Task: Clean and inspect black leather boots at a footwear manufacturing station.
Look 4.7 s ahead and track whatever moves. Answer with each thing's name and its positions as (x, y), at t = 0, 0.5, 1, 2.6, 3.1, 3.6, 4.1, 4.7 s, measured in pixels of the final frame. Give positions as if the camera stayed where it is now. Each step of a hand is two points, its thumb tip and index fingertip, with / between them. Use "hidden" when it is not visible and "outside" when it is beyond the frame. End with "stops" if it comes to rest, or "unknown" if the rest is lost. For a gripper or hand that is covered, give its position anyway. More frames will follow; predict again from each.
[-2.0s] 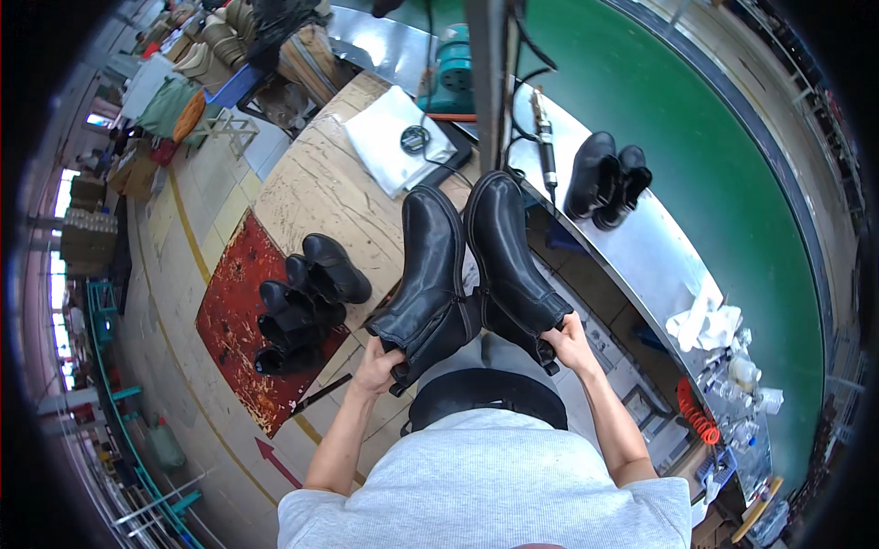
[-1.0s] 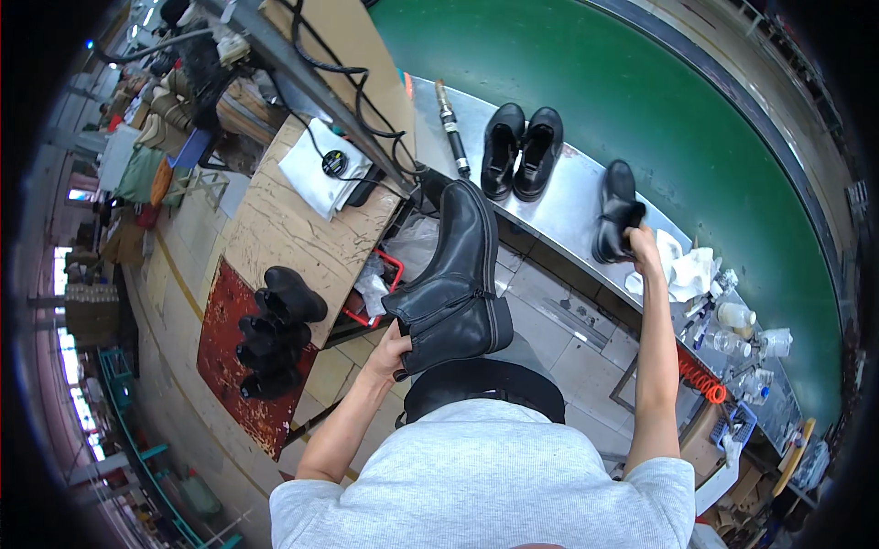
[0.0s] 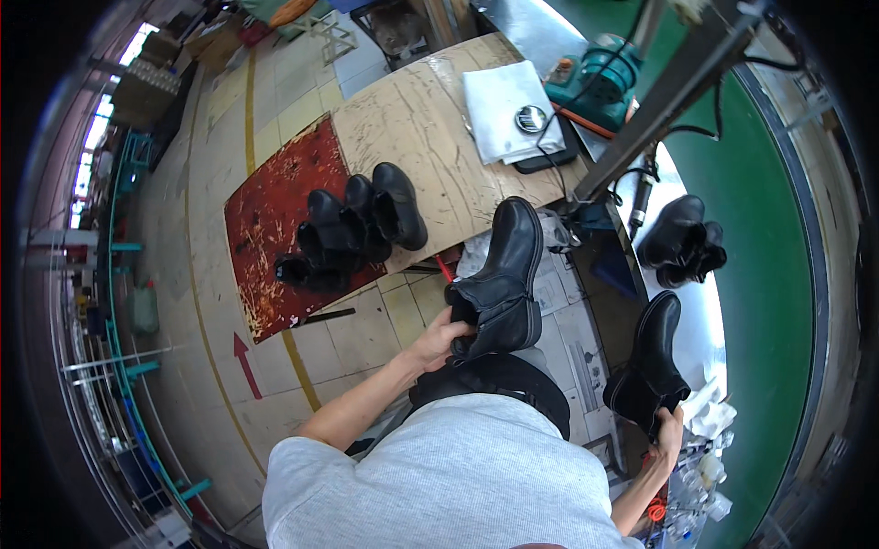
black leather zip boot: (501, 285) (454, 237) (436, 189) stops
black leather zip boot: (650, 368) (536, 251) (497, 208) (629, 313) (684, 381) (702, 338) (719, 344) (750, 308)
black leather zip boot: (367, 217) (367, 217) (366, 217) (539, 266) (638, 335) (690, 309) (703, 353) (715, 335)
left hand: (473, 328)/(479, 307) (445, 282)/(448, 259) (356, 232)/(349, 213) (502, 287)/(529, 279) (605, 335)/(624, 299) (692, 311)/(684, 300) (717, 286)/(704, 317) (730, 330)/(723, 347)
right hand: (656, 413)/(658, 394) (563, 304)/(554, 294) (520, 231)/(515, 226) (630, 347)/(620, 326) (686, 418)/(681, 401) (702, 354)/(683, 356) (704, 378)/(694, 359) (751, 373)/(740, 363)

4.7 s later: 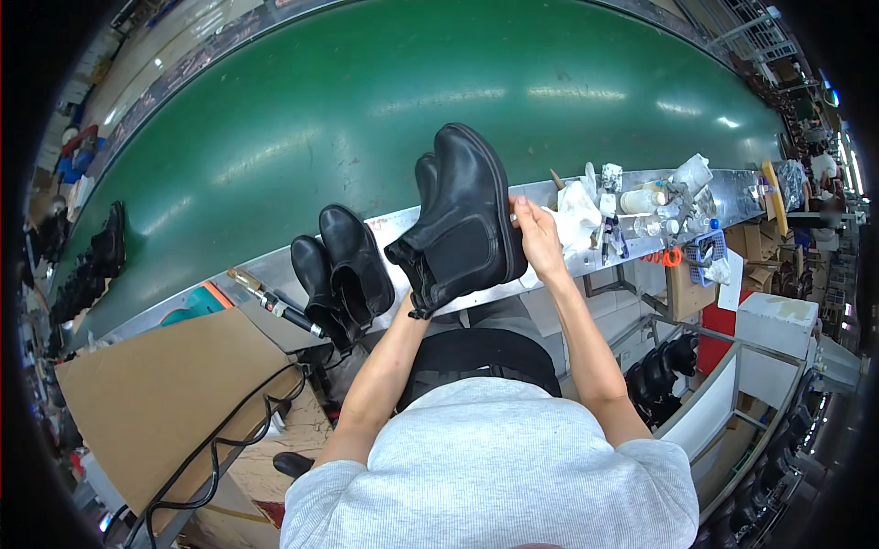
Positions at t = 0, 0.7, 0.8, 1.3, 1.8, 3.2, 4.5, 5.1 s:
black leather zip boot: (429, 181) (515, 202) (517, 199) (496, 175) (449, 122) (532, 197) (480, 207) (442, 161)
black leather zip boot: (460, 226) (426, 222) (428, 219) (434, 198) (407, 138) (433, 223) (424, 228) (404, 218)
left hand: (452, 225)/(479, 217) (427, 222)/(455, 206) (420, 226)/(441, 204) (426, 219)/(387, 166) (381, 161)/(401, 170) (412, 188)/(444, 178) (491, 230)/(485, 229) (472, 197)/(467, 196)
right hand: (519, 199)/(505, 198) (511, 189)/(483, 200) (513, 184)/(485, 197) (506, 151)/(506, 151) (486, 132)/(476, 147) (517, 147)/(476, 146) (469, 193)/(474, 187) (453, 149)/(461, 144)

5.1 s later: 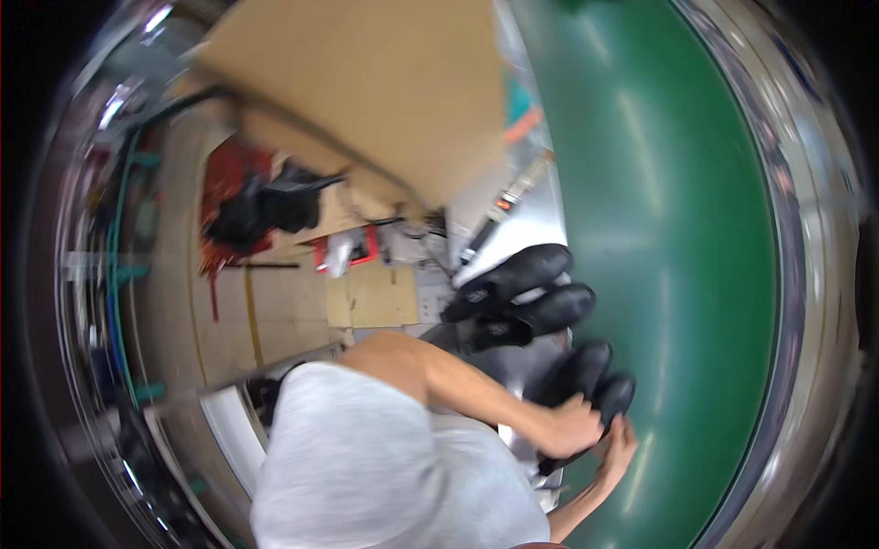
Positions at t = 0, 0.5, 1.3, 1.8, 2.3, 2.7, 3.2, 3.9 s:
black leather zip boot: (610, 405) (691, 168) (676, 178) stops
black leather zip boot: (570, 384) (661, 165) (667, 135) stops
black leather ankle boot: (511, 279) (511, 279) (529, 319) (562, 401) (558, 428) (556, 426) (533, 373) (535, 340)
black leather ankle boot: (538, 314) (538, 314) (566, 349) (585, 411) (552, 434) (546, 434) (564, 382) (541, 348)
left hand: (571, 445)/(573, 439) (679, 138)/(680, 136) (515, 291)/(523, 266) (545, 369)/(586, 338) (531, 399)/(580, 370) (531, 401)/(580, 369) (515, 350)/(539, 327) (495, 303)/(544, 295)
right hand: (617, 418)/(620, 417) (600, 377)/(603, 368) (548, 361)/(550, 346) (570, 410)/(561, 392) (562, 417)/(551, 396) (560, 412)/(548, 387) (552, 389)/(540, 373) (522, 476)/(539, 485)

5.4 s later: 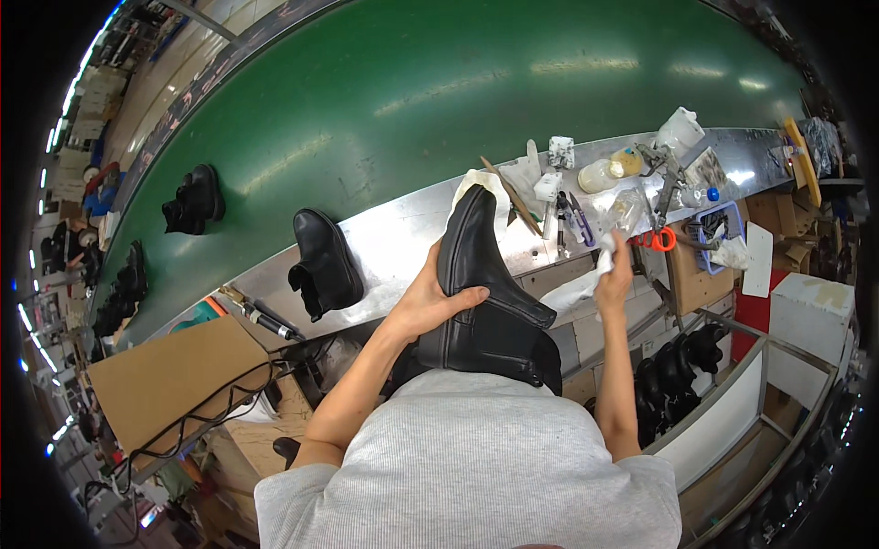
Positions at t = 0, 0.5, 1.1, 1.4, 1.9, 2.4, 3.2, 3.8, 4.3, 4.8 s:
black leather ankle boot: (488, 295) (474, 297) (465, 298) stops
white cleaning cloth: (577, 288) (537, 341) (506, 337) (506, 340) (503, 344) (502, 350) (502, 346) (499, 349) stops
left hand: (488, 295)/(452, 240) (479, 302)/(449, 250) (470, 312)/(447, 252) (472, 313)/(444, 256) (473, 316)/(442, 257) (473, 318)/(441, 256) (471, 319)/(440, 251) (474, 321)/(438, 254) (475, 324)/(440, 256) (467, 322)/(440, 254)
right hand: (609, 255)/(615, 231) (502, 298)/(494, 269) (468, 293)/(472, 275) (470, 296)/(469, 276) (470, 296)/(474, 275) (472, 306)/(473, 282) (471, 301)/(474, 277) (471, 304)/(476, 278) (465, 304)/(474, 282) (472, 307)/(473, 283)

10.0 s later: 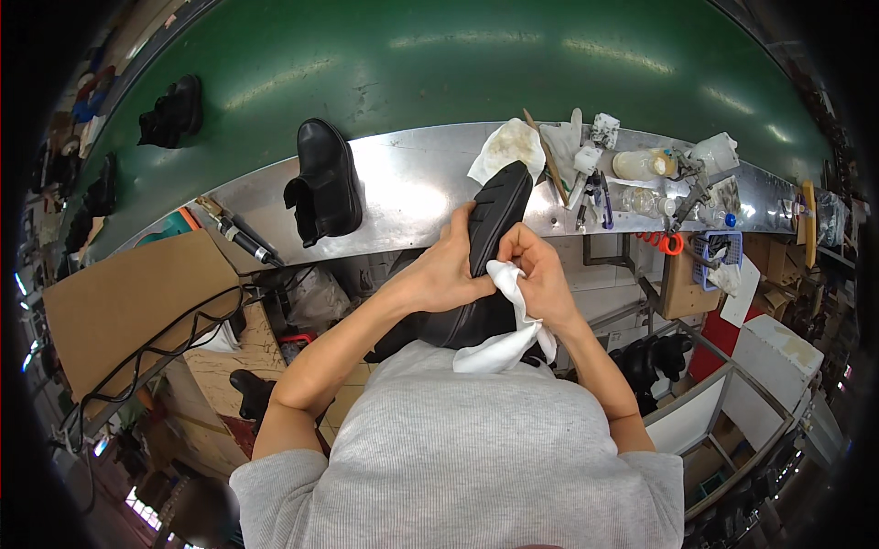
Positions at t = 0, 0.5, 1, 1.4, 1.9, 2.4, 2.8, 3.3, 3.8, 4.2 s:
black leather ankle boot: (482, 259) (482, 260) (482, 260) (480, 261) (479, 261) (480, 260) (466, 252) (388, 176) (295, 189) (355, 228)
black leather ankle boot: (324, 181) (324, 181) (324, 181) (324, 181) (324, 181) (324, 181) (324, 181) (315, 180) (221, 244) (225, 207)
white cleaning cloth: (512, 323) (511, 321) (512, 319) (509, 324) (506, 321) (506, 318) (539, 237) (529, 180) stops
left hand: (486, 281)/(468, 209) (486, 280)/(465, 207) (485, 280)/(468, 207) (486, 284)/(470, 209) (490, 288)/(467, 215) (492, 283)/(468, 215) (468, 241)/(449, 202) (336, 220)/(286, 198) (190, 271)/(146, 253) (216, 260)/(174, 243)
right hand: (504, 267)/(506, 254) (496, 266)/(503, 256) (503, 263)/(505, 245) (494, 267)/(503, 255) (494, 264)/(503, 256) (492, 262)/(498, 254) (585, 190)/(572, 176) (405, 238)/(416, 160) (278, 252)/(280, 225) (396, 239)/(389, 218)

